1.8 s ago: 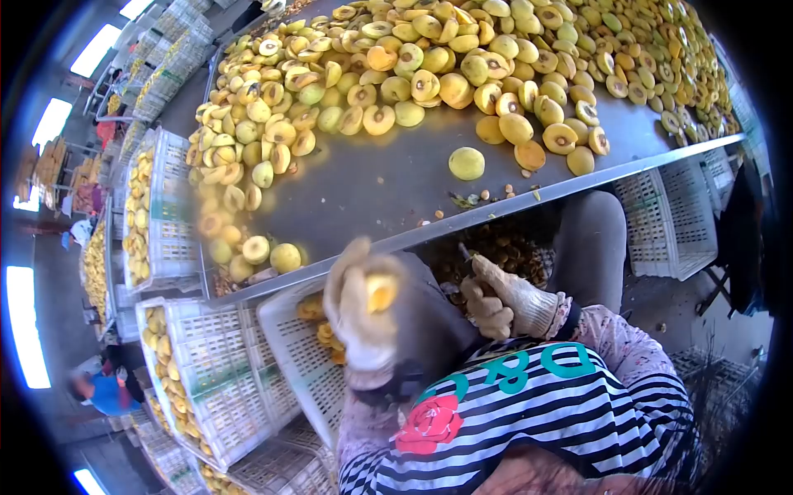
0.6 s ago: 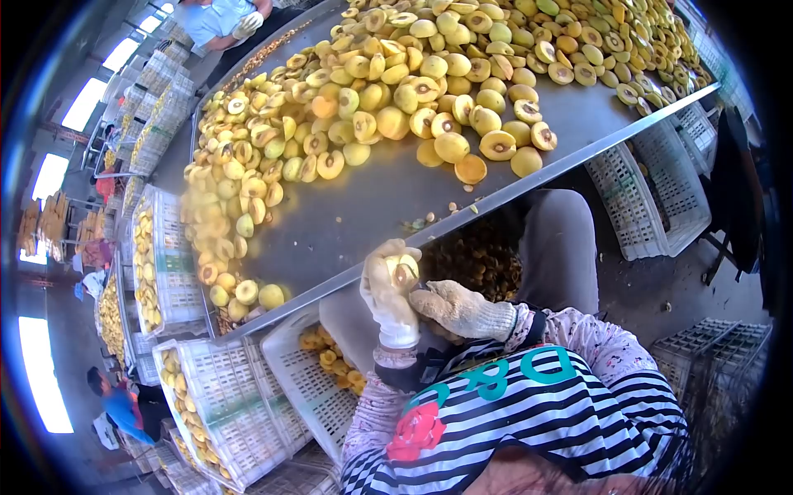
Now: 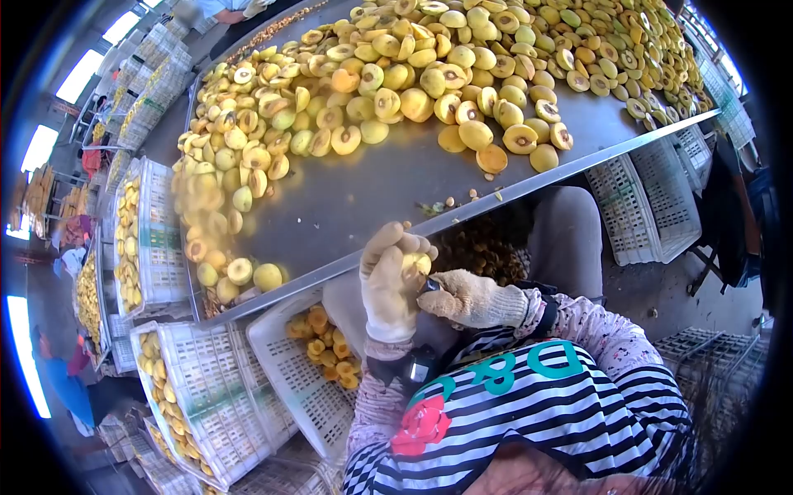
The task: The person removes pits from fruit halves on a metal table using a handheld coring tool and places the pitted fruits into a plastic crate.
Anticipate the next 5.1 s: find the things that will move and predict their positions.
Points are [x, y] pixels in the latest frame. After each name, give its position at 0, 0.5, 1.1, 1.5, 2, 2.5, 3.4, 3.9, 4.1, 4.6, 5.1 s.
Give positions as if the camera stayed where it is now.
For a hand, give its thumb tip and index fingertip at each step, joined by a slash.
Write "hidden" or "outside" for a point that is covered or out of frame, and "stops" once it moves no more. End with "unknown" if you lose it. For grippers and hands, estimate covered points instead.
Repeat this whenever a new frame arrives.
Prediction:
metal coring tool: [429, 282] [422, 304] [429, 301] [445, 297] [480, 250] [523, 229] [413, 281] [415, 287] [429, 283] [437, 280] hidden
greenish-yellow peach half: [416, 264] [420, 290] [428, 287] [420, 269] hidden hidden hidden hidden hidden hidden hidden
orange peach half: [492, 158] [492, 158] [492, 158] [492, 158] [492, 158] [485, 164] [399, 264] [406, 270] [420, 270] [437, 263] [443, 280]
left hand: [389, 250]/[399, 229] [422, 277]/[446, 256] [439, 272]/[464, 257] [390, 235]/[401, 214] [431, 222]/[432, 207] [500, 182]/[499, 158] [377, 259]/[399, 243] [408, 255]/[406, 230] [418, 247]/[432, 225] [421, 254]/[413, 208] [436, 246]/[453, 220]
right hand: [417, 299]/[432, 308] [420, 320]/[444, 337] [420, 310]/[441, 334] [456, 282]/[470, 317] [478, 263]/[481, 292] [521, 244]/[501, 251] [404, 295]/[416, 313] [415, 304]/[410, 323] [427, 300]/[421, 309] [441, 299]/[432, 310] [445, 308]/[458, 335]

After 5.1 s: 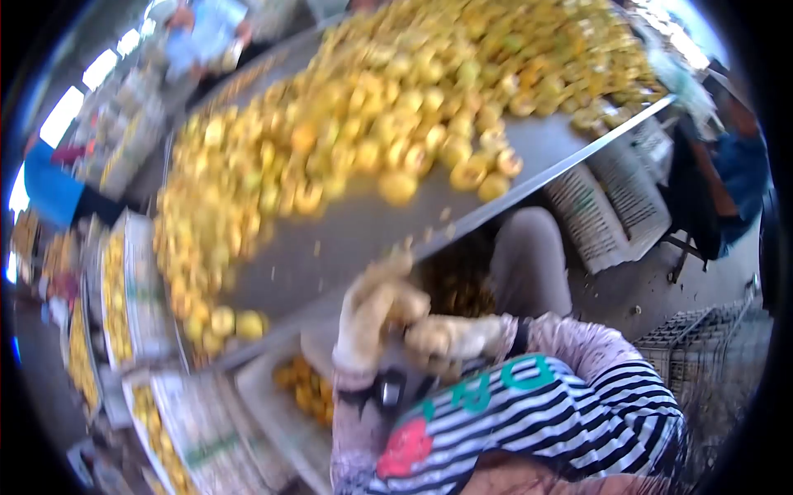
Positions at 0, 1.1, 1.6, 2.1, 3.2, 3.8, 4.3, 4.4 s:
metal coring tool: hidden [410, 286] [469, 252] [410, 292] [419, 310] [465, 257] [402, 298] [392, 305]
yellow peach half: [398, 187] [398, 187] [402, 193] [393, 278] [324, 332] hidden hidden hidden
yellow peach half: [397, 185] [397, 185] [397, 185] [397, 185] [397, 185] [408, 203] [388, 282] [377, 288]
left hand: [384, 287]/[402, 261] [316, 305]/[315, 286] [408, 209]/[405, 176] [364, 265]/[384, 252] [311, 314]/[326, 306] [415, 209]/[412, 193] [363, 272]/[381, 261] [355, 278]/[376, 268]
right hand: [405, 340]/[423, 364] [420, 293]/[431, 326] [472, 267]/[458, 273] [407, 304]/[411, 319] [422, 323]/[414, 330] [465, 276]/[466, 291] [397, 307]/[403, 323] [386, 314]/[392, 324]

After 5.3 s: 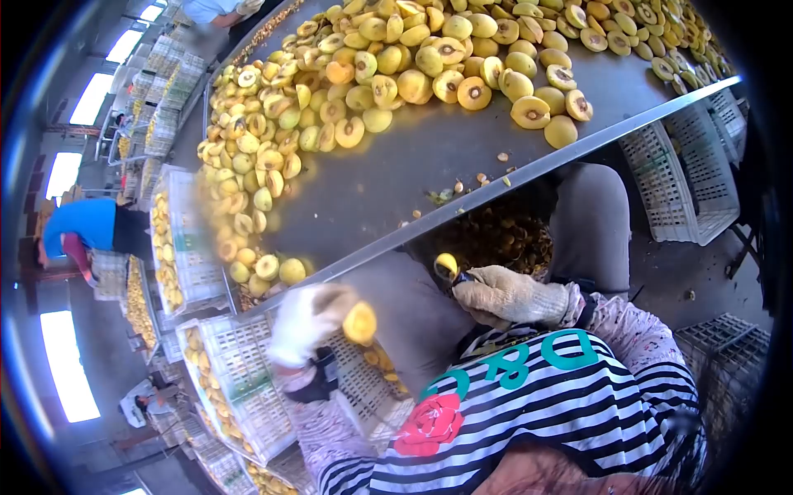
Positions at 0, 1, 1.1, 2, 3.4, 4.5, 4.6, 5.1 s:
metal coring tool: [456, 273] [458, 253] [449, 270] [399, 291] [456, 267] [461, 241] [457, 244] [410, 269]
yellow peach half: [327, 136] [381, 200] [376, 210] [390, 278] hidden hidden hidden hidden
greenish-yellow peach half: [377, 119] [377, 119] [377, 119] [377, 119] [389, 123] [412, 199] [403, 202] [394, 254]
left hand: [343, 289]/[349, 293] [391, 199]/[385, 182] [389, 209]/[381, 190] [361, 279]/[378, 259] [390, 140]/[392, 114] [410, 216]/[425, 192] [398, 221]/[410, 190] [372, 254]/[388, 232]
right hand: [457, 297]/[466, 315] [453, 264]/[468, 284] [443, 283]/[456, 301] [401, 304]/[419, 328] [462, 274]/[469, 294] [457, 259]/[461, 272] [452, 261]/[456, 274] [403, 288]/[414, 282]

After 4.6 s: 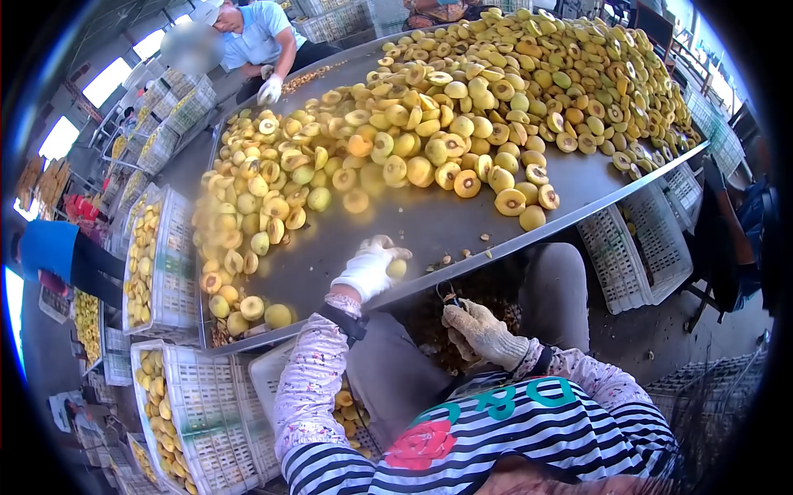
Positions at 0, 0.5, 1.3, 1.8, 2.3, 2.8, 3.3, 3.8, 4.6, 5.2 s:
metal coring tool: [450, 297] [409, 315] [441, 320] [421, 330] [433, 331] [453, 325] [465, 309] [437, 303] [411, 328] [423, 332]
greenish-yellow peach half: [396, 267] [396, 302] [438, 305] [424, 309] [432, 313] hidden hidden hidden hidden hidden
yellow peach half: [356, 200] [356, 200] [356, 200] [356, 200] [356, 200] [356, 200] [364, 204] [417, 286] [400, 308] [420, 317]
left hand: [393, 281]/[407, 256] [387, 293]/[396, 280] [442, 280]/[453, 272] [415, 285]/[436, 282] [432, 285]/[445, 282] [342, 285]/[345, 276] [370, 206]/[359, 180] [407, 270]/[403, 268] [380, 285]/[389, 283] [426, 293]/[445, 291]
right hand: [446, 310]/[446, 324] [405, 328]/[408, 329] [432, 331]/[433, 339] [432, 321]/[440, 352] [434, 337]/[454, 361] [463, 332]/[455, 337] [476, 315]/[469, 323] [433, 314]/[432, 328] [404, 340]/[411, 353] [419, 342]/[429, 361]

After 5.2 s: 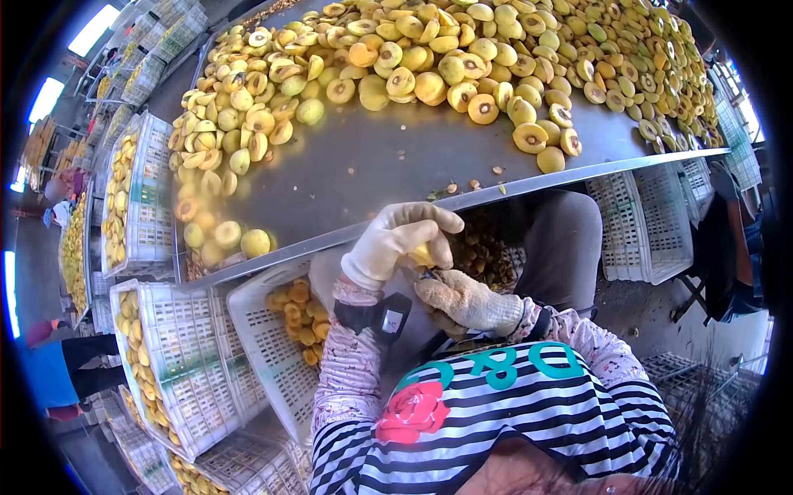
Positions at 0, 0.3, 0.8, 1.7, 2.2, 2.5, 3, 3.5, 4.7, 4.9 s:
metal coring tool: [421, 272] [425, 264] [416, 266] [416, 259] [431, 244] [438, 268] [423, 272] [428, 278] [489, 236] [514, 225]
yellow peach half: [421, 255] [413, 241] [407, 241] [394, 248] [417, 252] [409, 256] [405, 253] [421, 257] hidden hidden
left hand: [432, 226]/[454, 226] [391, 206]/[405, 196] [390, 220]/[406, 223] [354, 232]/[393, 216] [408, 243]/[416, 237] [373, 223]/[417, 227] [401, 233]/[419, 225] [411, 226]/[429, 215] [425, 181]/[412, 162] [525, 191]/[520, 178]
right hand: [417, 285]/[425, 307] [415, 276]/[419, 272] [403, 276]/[408, 284] [408, 274]/[409, 287] [425, 270]/[427, 267] [428, 286]/[433, 271] [414, 288]/[411, 295] [421, 288]/[435, 310] [489, 258]/[485, 273] [514, 241]/[505, 256]

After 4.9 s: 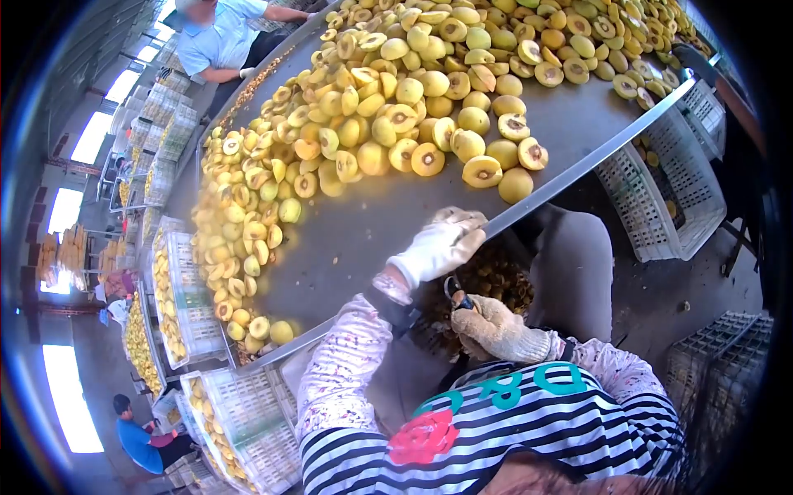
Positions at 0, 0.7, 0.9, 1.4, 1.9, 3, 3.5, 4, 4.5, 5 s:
metal coring tool: [457, 295] [496, 257] [487, 256] [453, 282] [425, 318] [403, 334] [402, 343] [399, 349] [387, 357] [402, 356]
yellow peach half: hidden hidden hidden hidden [328, 245] [381, 324] [375, 333] [385, 334] [376, 347] [392, 333]
left hand: [480, 241]/[480, 222] [334, 150]/[321, 130] [357, 93]/[334, 73] [384, 165]/[368, 130] [332, 245]/[327, 233] [352, 312]/[370, 295] [356, 314]/[366, 296] [362, 316]/[371, 295] [371, 329]/[388, 310] [383, 314]/[391, 289]
right hand: [455, 315]/[456, 326] [490, 281]/[498, 291] [482, 279]/[488, 293] [447, 304]/[455, 318] [429, 336]/[433, 341] [393, 351]/[404, 354] [391, 360]/[398, 362] [392, 356]/[412, 373] [383, 366]/[405, 386] [413, 361]/[428, 383]

